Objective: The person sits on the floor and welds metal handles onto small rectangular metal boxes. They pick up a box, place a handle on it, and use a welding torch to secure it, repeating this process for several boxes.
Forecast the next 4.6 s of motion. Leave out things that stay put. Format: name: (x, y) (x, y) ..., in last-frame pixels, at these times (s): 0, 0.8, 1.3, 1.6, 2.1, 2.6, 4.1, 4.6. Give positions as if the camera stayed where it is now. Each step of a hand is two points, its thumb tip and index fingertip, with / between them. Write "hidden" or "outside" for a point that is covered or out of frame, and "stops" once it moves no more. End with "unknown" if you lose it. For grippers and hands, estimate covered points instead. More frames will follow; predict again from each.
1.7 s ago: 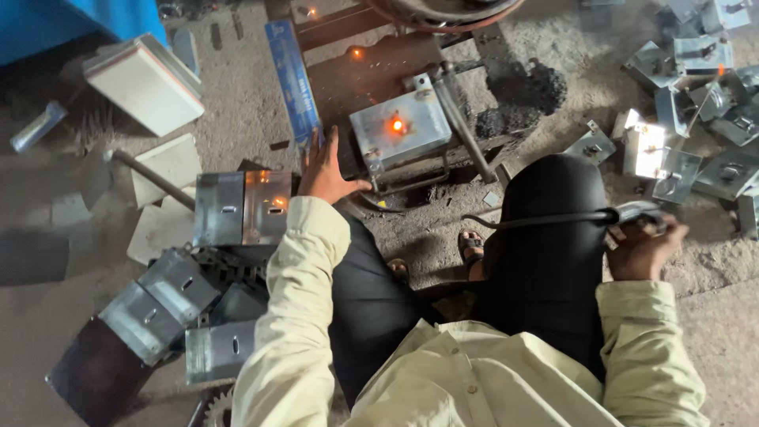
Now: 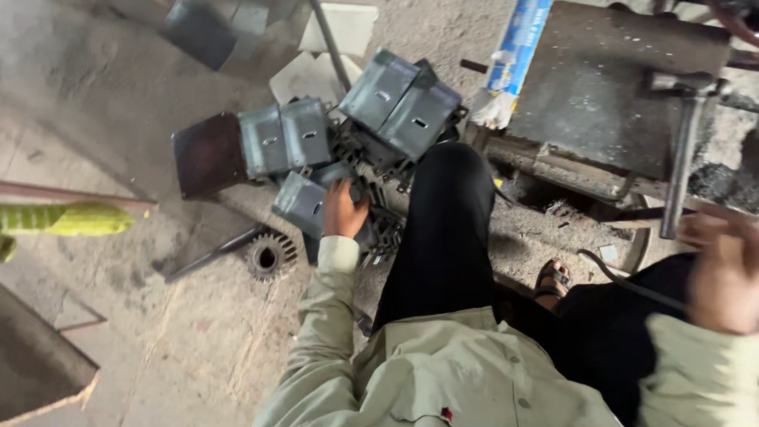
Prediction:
slotted rectangular metal box: (307, 205) (307, 205) (307, 205) (307, 205) (307, 205) (307, 205) (307, 205) (296, 179)
left hand: (367, 189)/(357, 176) (559, 74)/(558, 60) (558, 109)/(564, 92) (558, 78)/(544, 78) (572, 91)/(568, 82) (576, 112)/(573, 99) (396, 161)/(383, 151) (299, 174)/(298, 165)

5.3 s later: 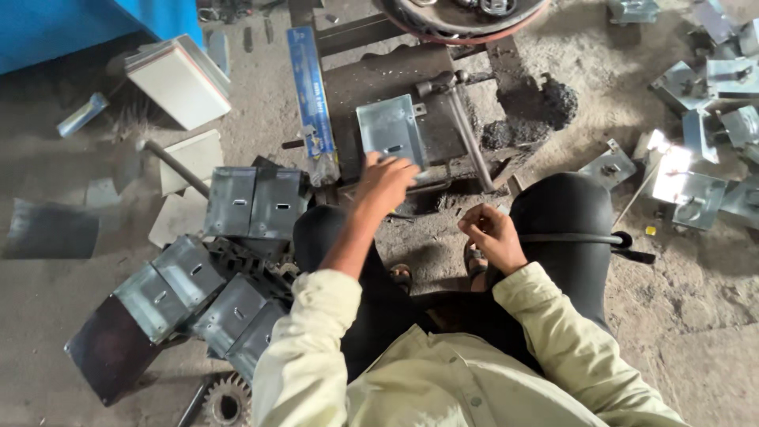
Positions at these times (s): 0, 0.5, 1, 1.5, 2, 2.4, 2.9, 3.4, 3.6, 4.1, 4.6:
slotted rectangular metal box: (391, 134) (397, 144) (423, 162) (424, 163) (424, 163) (424, 163) (424, 163) (411, 158) (414, 164) (417, 162) (422, 156)
metal ring handle: hidden hidden hidden hidden hidden (450, 45) (432, 163) (420, 158) (419, 169) (424, 166) (433, 166)
ball-peen hammer: (464, 126) (464, 126) (464, 126) (464, 126) (464, 126) (464, 126) (464, 126) (464, 126) (464, 126) (489, 150) (468, 207)
left hand: (403, 175)/(414, 171) (440, 164)/(431, 146) (396, 185)/(407, 184) (449, 83)/(455, 51) (492, 57)/outside (450, 53)/(436, 29) (423, 143)/(421, 128) (421, 178)/(423, 169) (435, 199)/(433, 180) (426, 203)/(431, 199) (451, 204)/(445, 193)
right hand: (461, 225)/(465, 224) (452, 227)/(455, 227) (454, 239)/(451, 229) (435, 215)/(436, 199) (441, 211)/(447, 186) (457, 207)/(470, 181) (431, 189)/(434, 161) (421, 165)/(416, 143) (441, 150)/(434, 135) (481, 181)/(475, 171) (476, 238)/(480, 208)

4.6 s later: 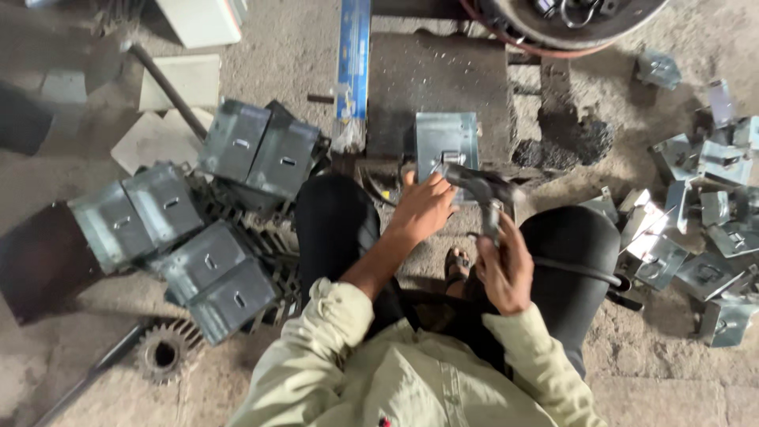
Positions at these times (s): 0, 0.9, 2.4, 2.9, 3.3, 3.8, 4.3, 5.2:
slotted rectangular metal box: (447, 151) (444, 162) (441, 99) (436, 99) (436, 106) (420, 121) (441, 123) (435, 123)
metal ring handle: (451, 164) (451, 170) (450, 117) (447, 116) (445, 125) (425, 103) (439, 117) (436, 116)
ball-peen hammer: (489, 213) (634, 280) (549, 153) (515, 119) (486, 122) (503, 134) (499, 122) (491, 129)
left hand: (458, 207)/(454, 194) (452, 209)/(457, 188) (442, 51)/(429, 75) (442, 49)/(428, 76) (440, 56)/(426, 92) (384, 133)/(400, 137) (431, 130)/(428, 105) (440, 118)/(438, 109)
right hand: (492, 246)/(504, 217) (559, 257)/(580, 247) (514, 204)/(538, 187) (498, 167)/(510, 152) (482, 156)/(491, 144) (498, 147)/(499, 133) (490, 150)/(492, 133) (636, 311)/(575, 298)

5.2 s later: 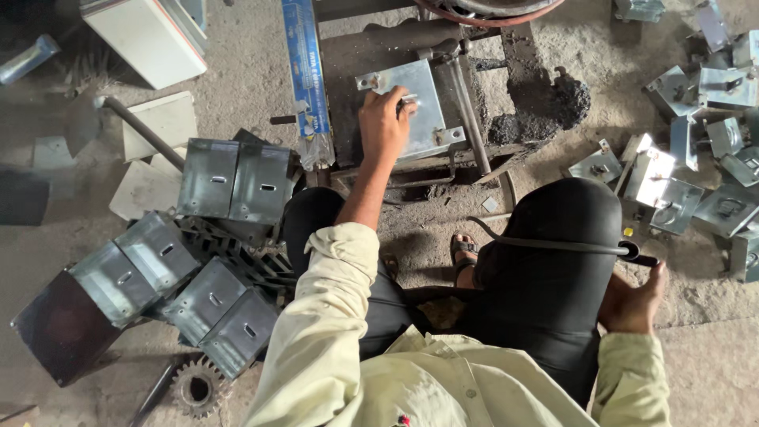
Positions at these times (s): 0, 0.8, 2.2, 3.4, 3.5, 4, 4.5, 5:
welding electrode holder with rod and cable: (638, 257) (602, 179) (543, 203) (520, 205) stops
left hand: (413, 103)/(408, 94) (405, 101)/(400, 87) (403, 95)/(402, 90) (406, 94)/(403, 89) (406, 94)/(403, 89) (405, 95)/(402, 90) (398, 108)/(397, 98) (403, 96)/(396, 89)
right hand: (662, 264)/(595, 259) (557, 208)/(634, 178) (502, 225)/(560, 194) (484, 224)/(538, 191) stops

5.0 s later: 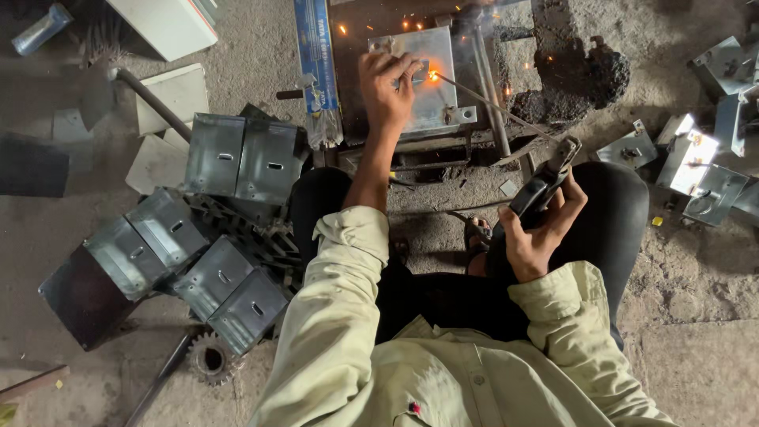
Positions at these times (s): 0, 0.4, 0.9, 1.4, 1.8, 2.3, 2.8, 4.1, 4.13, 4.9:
welding electrode holder with rod and cable: (546, 183) (545, 181) (542, 180) (550, 181) (539, 181) (537, 179) (532, 181) (666, 243) (663, 239) (660, 246)
left hand: (420, 62)/(413, 53) (420, 63)/(417, 56) (414, 67)/(415, 61) (414, 63)/(417, 60) (420, 65)/(417, 59) (404, 71)/(405, 56) (404, 73)/(403, 53) (417, 65)/(412, 59) (416, 65)/(411, 58) (448, 125)/(370, 114)
right hand: (504, 204)/(561, 174) (501, 204)/(560, 172) (501, 203)/(558, 170) (506, 204)/(563, 175) (499, 203)/(557, 172) (497, 202)/(554, 171) (491, 203)/(552, 167) (723, 259)/(681, 236) (718, 252)/(669, 236) (705, 257)/(690, 262)

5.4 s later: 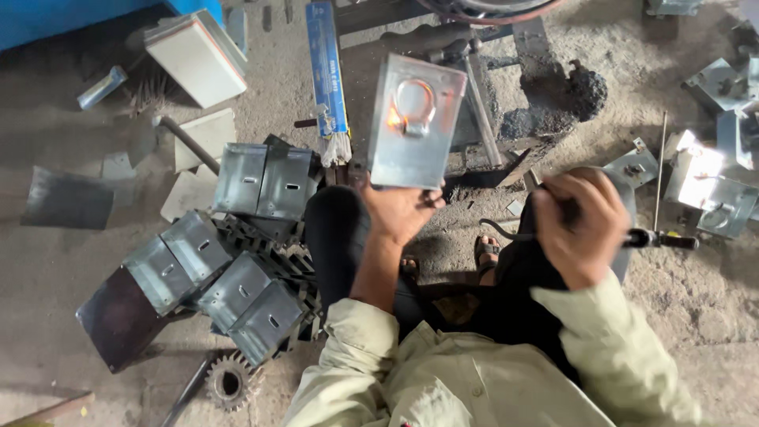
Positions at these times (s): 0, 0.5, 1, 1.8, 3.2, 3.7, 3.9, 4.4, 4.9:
slotted rectangular metal box: (416, 122) (426, 137) (423, 138) (413, 130) (409, 153) (415, 148) (411, 153) (427, 115) (421, 116)
metal ring handle: (414, 109) (427, 123) (426, 127) (411, 149) (412, 170) (416, 166) (413, 172) (432, 104) (421, 106)
ball-peen hammer: (478, 100) (478, 100) (478, 100) (478, 100) (451, 142) (458, 152) (469, 126) (484, 102) (484, 102)
welding electrode holder with rod and cable: (666, 241) (666, 241) (666, 241) (666, 241) (666, 241) (666, 241) (666, 241) (666, 241) (688, 238)
left hand: (360, 164)/(425, 152) (380, 175)/(437, 167) (379, 182)/(435, 166) (373, 174)/(430, 154) (379, 197)/(439, 191) (387, 194)/(448, 178) (386, 195)/(442, 180) (401, 159)/(375, 88) (392, 160)/(366, 87)
right hand: (548, 191)/(554, 178) (441, 110)/(455, 78) (442, 109)/(451, 83) (422, 172)/(424, 160) (465, 196)/(476, 160) (468, 199)/(476, 166) (473, 145)/(481, 118) (728, 223)/(703, 241) (730, 234)/(697, 220)

